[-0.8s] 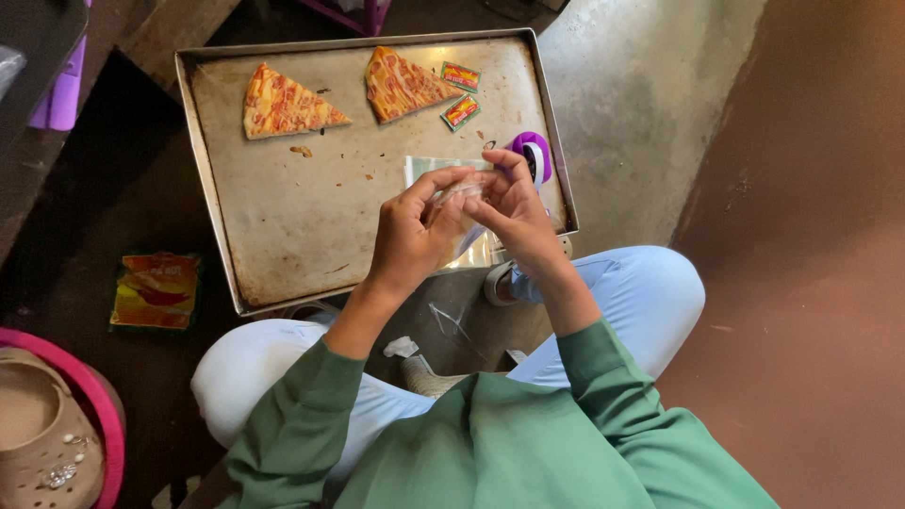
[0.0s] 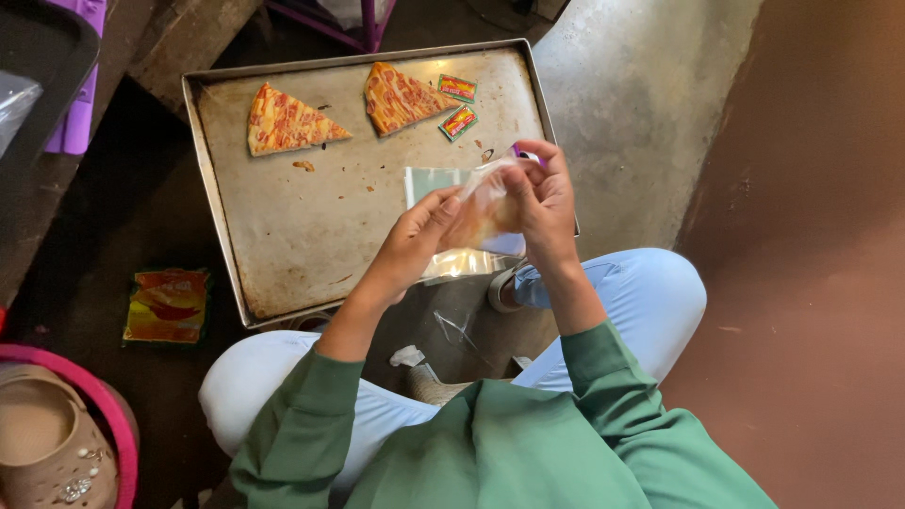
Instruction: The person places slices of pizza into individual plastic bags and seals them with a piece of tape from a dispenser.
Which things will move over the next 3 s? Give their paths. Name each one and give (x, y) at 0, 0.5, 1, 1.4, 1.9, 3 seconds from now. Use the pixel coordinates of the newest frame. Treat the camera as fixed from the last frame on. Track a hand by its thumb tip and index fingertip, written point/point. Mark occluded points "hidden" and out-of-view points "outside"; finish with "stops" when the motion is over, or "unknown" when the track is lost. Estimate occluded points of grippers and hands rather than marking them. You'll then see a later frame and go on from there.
pizza slice in clear plastic bag: (485, 212) (480, 205) (470, 196) (472, 201) (465, 194) (444, 179)
left hand: (455, 208)/(468, 193) (437, 201)/(446, 175) (419, 192)/(428, 171) (429, 191)/(442, 173) (439, 199)/(459, 188) (410, 188)/(429, 176)
right hand: (511, 178)/(524, 154) (520, 177)/(535, 157) (572, 178)/(555, 183) (620, 120)/(560, 104) (537, 156)/(540, 154) (742, 281)/(770, 229)

